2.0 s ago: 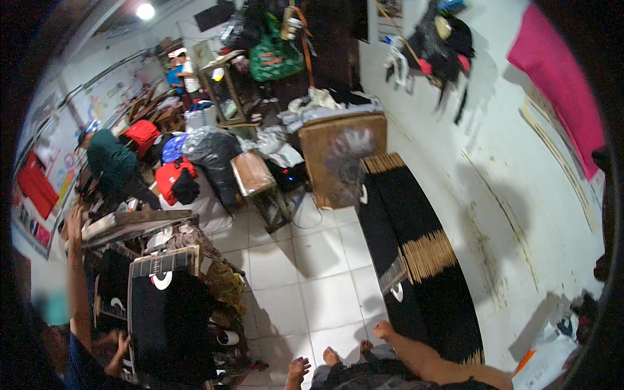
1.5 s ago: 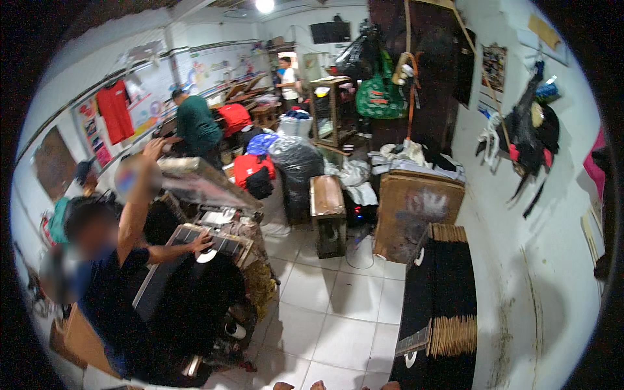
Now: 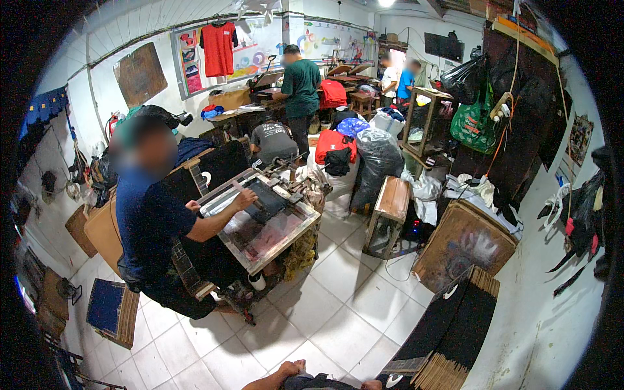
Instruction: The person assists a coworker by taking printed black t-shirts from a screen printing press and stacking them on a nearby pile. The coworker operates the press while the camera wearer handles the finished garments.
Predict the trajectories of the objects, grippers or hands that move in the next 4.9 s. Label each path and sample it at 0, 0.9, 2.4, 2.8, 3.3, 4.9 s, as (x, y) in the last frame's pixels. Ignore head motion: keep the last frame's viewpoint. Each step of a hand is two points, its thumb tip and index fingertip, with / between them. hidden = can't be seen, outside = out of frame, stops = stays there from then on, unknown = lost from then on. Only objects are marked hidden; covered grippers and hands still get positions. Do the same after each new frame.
left hand: (298, 370)/(295, 370) (300, 369)/(295, 371) (302, 366)/(300, 368) (302, 366)/(301, 367) (302, 366)/(302, 366) (259, 360)/(259, 354)

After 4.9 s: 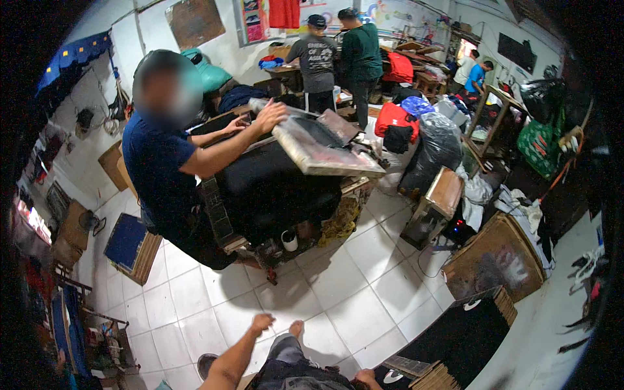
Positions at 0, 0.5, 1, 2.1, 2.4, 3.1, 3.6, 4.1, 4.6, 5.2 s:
black t-shirt on a board: (278, 190) (278, 190) (276, 190) (375, 304) (407, 329) (361, 377) (350, 386) outside stops
left hand: (273, 327)/(274, 320) (217, 239)/(217, 242) (217, 234)/(221, 230) (257, 359)/(272, 347) (297, 355)/(297, 349) (347, 370)/(347, 370) (348, 388)/(350, 384) outside (329, 383)/(332, 375) (325, 374)/(327, 366)
right hand: (350, 377)/(353, 377) (297, 270)/(299, 266) (283, 241)/(289, 243) (404, 353)/(409, 346) (409, 351)/(411, 355) (353, 385)/(357, 387) outside outside outside outside

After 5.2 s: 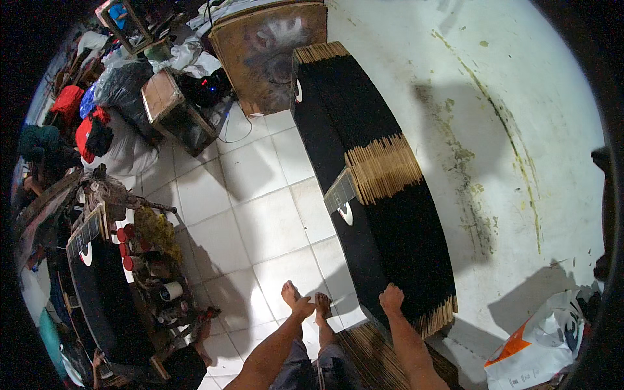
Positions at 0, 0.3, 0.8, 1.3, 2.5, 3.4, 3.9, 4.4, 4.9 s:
black t-shirt on a board: (364, 263) (339, 197) stops
left hand: (315, 300)/(305, 293) (299, 321)/(293, 321) (285, 350)/(282, 352) (265, 323)/(264, 323) (272, 283)/(271, 281) (259, 283)/(267, 285) stops
right hand: (386, 293)/(391, 289) (389, 291)/(393, 289) (389, 295)/(395, 289) (373, 291)/(382, 285) (311, 215)/(314, 213) (320, 224)/(321, 219) (322, 224)/(327, 224) (323, 222)/(326, 221) (324, 218)/(326, 218)

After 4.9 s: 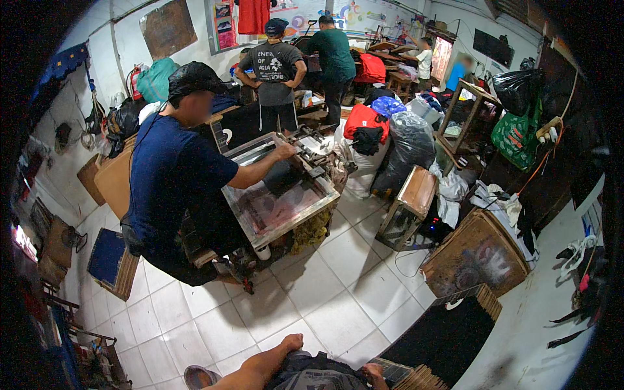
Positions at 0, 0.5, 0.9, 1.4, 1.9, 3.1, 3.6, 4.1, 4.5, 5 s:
black t-shirt on a board: (216, 224) (216, 224) (216, 224) (216, 224) (216, 224) (216, 224) (216, 224) (216, 224) (216, 224) (203, 179)
left hand: (303, 337)/(301, 340) (303, 337)/(301, 340) (303, 337)/(301, 340) (303, 338)/(301, 339) (304, 337)/(301, 339) (302, 339)/(297, 342) (303, 337)/(299, 338) (232, 308)/(235, 309) (190, 259)/(190, 258) (184, 244)/(185, 247)
right hand: (365, 366)/(365, 367) (366, 366)/(365, 367) (366, 365)/(367, 366) (367, 366)/(367, 366) (364, 367)/(365, 367) (364, 361)/(364, 362) (364, 362)/(366, 363) (357, 358)/(356, 357) (277, 284)/(276, 283) (253, 220)/(254, 217)

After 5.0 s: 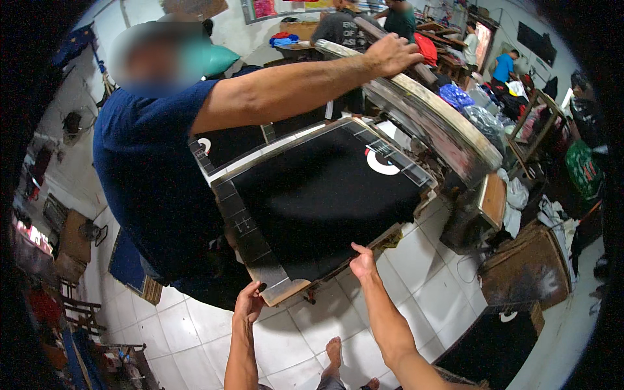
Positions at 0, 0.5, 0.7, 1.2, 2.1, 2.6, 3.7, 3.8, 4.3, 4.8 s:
black t-shirt on a board: (317, 205) (433, 311) (484, 354) (516, 356) (496, 327) (497, 345) (492, 341) (492, 341) (485, 345) (482, 346)
left hand: (257, 280)/(258, 285) (340, 384)/(339, 364) outside outside/(464, 374) (425, 355)/(421, 354) (477, 345)/(470, 341) (488, 362)/(481, 357) (487, 360)/(480, 355) (474, 361)/(466, 359) (467, 360)/(460, 358)
right hand: (355, 243)/(353, 237) (457, 342)/(453, 329) (494, 367)/(496, 355) (520, 382)/(516, 388) (518, 331)/(521, 334) (508, 350)/(508, 350) (499, 349)/(500, 349) stops

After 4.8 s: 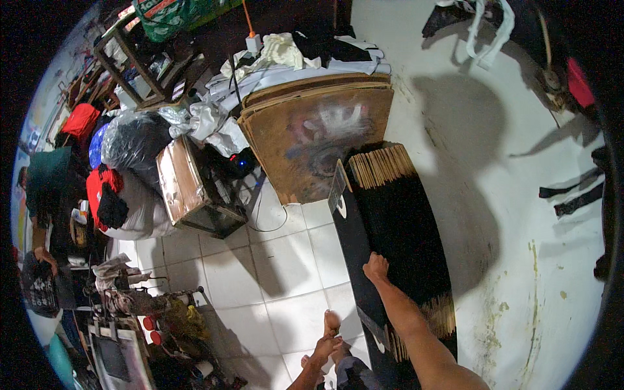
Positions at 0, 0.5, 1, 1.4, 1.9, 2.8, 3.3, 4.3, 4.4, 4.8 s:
left hand: (339, 338)/(336, 333) (316, 358)/(310, 348) outside outside outside outside outside outside outside outside
right hand: (368, 263)/(373, 258) (364, 314)/(375, 307) outside (365, 383)/(368, 380) (391, 373)/(398, 369) (353, 368)/(357, 365) (367, 368)/(370, 364) (359, 370)/(363, 368) (349, 376)/(352, 375) outside

